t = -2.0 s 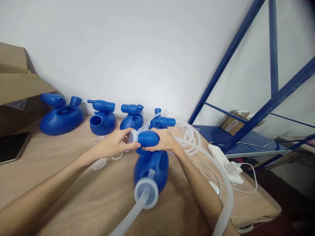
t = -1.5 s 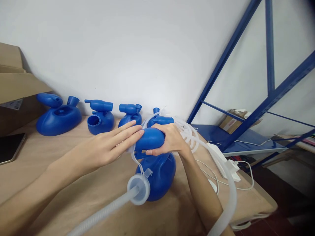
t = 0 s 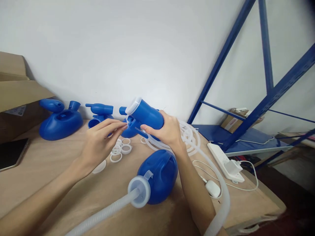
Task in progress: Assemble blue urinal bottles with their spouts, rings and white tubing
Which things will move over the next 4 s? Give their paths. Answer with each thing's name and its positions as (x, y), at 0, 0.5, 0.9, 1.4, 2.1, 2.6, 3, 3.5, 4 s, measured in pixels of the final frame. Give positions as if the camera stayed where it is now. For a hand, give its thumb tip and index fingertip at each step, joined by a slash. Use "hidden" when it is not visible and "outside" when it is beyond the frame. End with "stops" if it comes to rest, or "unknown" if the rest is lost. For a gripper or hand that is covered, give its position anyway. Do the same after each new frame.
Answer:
blue spout: (148, 115) (144, 116) (142, 117) (145, 114) (140, 117) (143, 115) (143, 115) (141, 115) (148, 122)
translucent spout cap: (133, 106) (131, 104) (128, 105) (132, 102) (126, 107) (129, 104) (129, 104) (127, 104) (131, 116)
left hand: (125, 127)/(128, 127) (124, 122)/(122, 121) (122, 122)/(121, 121) (122, 122)/(121, 122) (123, 124)/(124, 123) (126, 127)/(125, 123) (125, 127)/(123, 121) (124, 127)/(123, 123) (131, 142)/(128, 110)
right hand: (138, 125)/(153, 120) (133, 127)/(150, 119) (131, 128)/(149, 119) (135, 125)/(149, 114) (131, 128)/(145, 120) (134, 123)/(146, 121) (132, 122)/(145, 119) (130, 125)/(147, 116) (140, 135)/(153, 115)

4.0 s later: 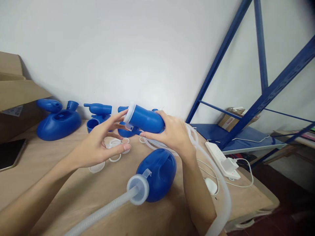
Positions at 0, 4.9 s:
blue urinal bottle: (157, 173) (47, 126)
blue spout: (147, 121) (24, 104)
translucent spout cap: (129, 115) outside
white corrugated tube with lid: (128, 195) (12, 137)
blue urinal bottle: (59, 125) (96, 130)
blue spout: (50, 106) (97, 103)
left hand: (130, 141)/(127, 110) (41, 111)/(27, 112)
right hand: (139, 134)/(151, 114) (127, 126)/(131, 116)

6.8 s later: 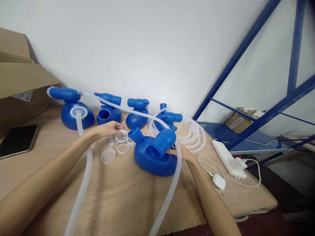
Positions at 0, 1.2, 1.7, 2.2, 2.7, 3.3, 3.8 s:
white plastic ring: (123, 135) (129, 125) (129, 133) (132, 129) (130, 127) (131, 121) (122, 131)
left hand: (127, 135)/(123, 134) (135, 127)/(133, 120) (133, 138)/(135, 136) (135, 130)/(135, 129) (133, 136)/(135, 132) (134, 123)/(133, 129) (129, 133)/(119, 137)

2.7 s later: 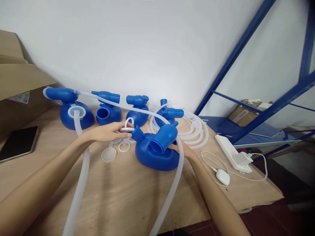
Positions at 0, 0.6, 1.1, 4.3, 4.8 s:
blue urinal bottle: (157, 153) (156, 153) (156, 154) (158, 159) (166, 156)
white plastic ring: (129, 125) (130, 119) (121, 129) (128, 140) (139, 136)
white corrugated tube with lid: hidden hidden hidden (156, 123) (142, 120)
left hand: (132, 134)/(135, 130) (133, 120)/(133, 127) (129, 131)/(118, 135) (150, 126)/(147, 126) unknown
right hand: (164, 144)/(159, 130) (164, 143)/(159, 130) (164, 144)/(159, 130) (167, 151)/(164, 142) (174, 149)/(167, 137)

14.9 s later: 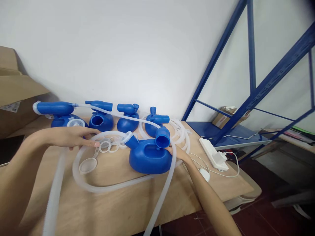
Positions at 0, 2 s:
blue urinal bottle: (150, 157) (137, 155)
blue spout: (163, 138) (158, 143)
white plastic ring: (127, 138) (113, 141)
right hand: (160, 147)/(157, 138) (203, 147)/(206, 142)

